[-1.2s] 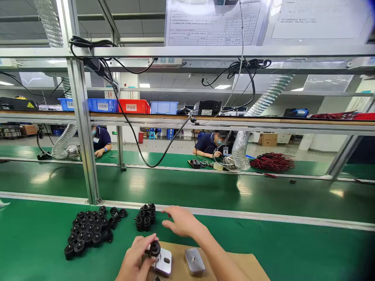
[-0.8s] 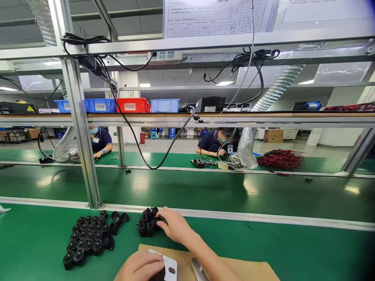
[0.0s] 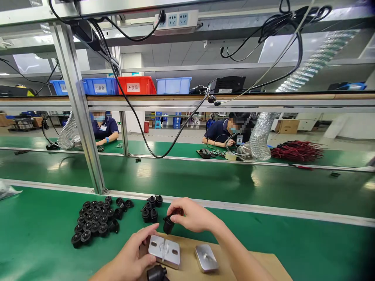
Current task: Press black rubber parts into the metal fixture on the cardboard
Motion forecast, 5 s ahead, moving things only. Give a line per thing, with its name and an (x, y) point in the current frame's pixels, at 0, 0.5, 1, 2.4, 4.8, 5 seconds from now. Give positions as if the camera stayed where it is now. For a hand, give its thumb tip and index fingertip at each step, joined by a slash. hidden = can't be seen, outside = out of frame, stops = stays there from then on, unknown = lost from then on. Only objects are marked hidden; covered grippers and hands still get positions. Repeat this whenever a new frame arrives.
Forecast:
metal press block with center pin: (206, 258) (206, 258) (206, 258) (191, 237) hidden hidden
black cylindrical rubber part: (168, 224) (164, 236) (163, 232) (165, 242) hidden hidden
left hand: (151, 259)/(157, 226) (154, 248)/(154, 221) (155, 243)/(155, 220) (153, 257)/(157, 227) unknown
right hand: (174, 219)/(169, 220) (168, 229)/(162, 231) (167, 239)/(156, 221) (200, 253)/(188, 236) (164, 241)/(157, 228) (162, 251)/(152, 239)

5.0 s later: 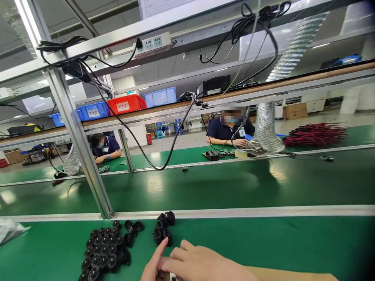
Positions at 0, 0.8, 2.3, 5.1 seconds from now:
metal press block with center pin: hidden (185, 279) outside outside
right hand: outside/(168, 270) outside/(178, 263) outside/(189, 274) outside/(192, 276)

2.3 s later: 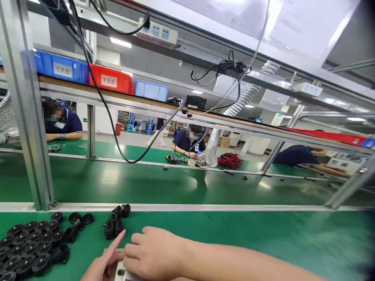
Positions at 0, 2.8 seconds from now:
right hand: (138, 271)/(135, 262) outside/(136, 263)

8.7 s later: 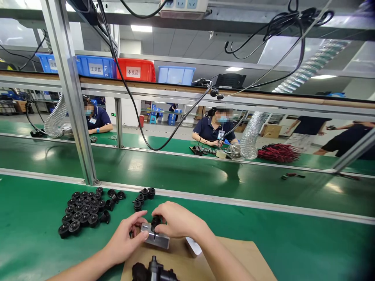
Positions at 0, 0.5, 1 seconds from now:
metal press block with center pin: (194, 246) (191, 241) (183, 227)
right hand: (159, 229)/(153, 220) (191, 255)/(188, 233) (193, 247)/(181, 226)

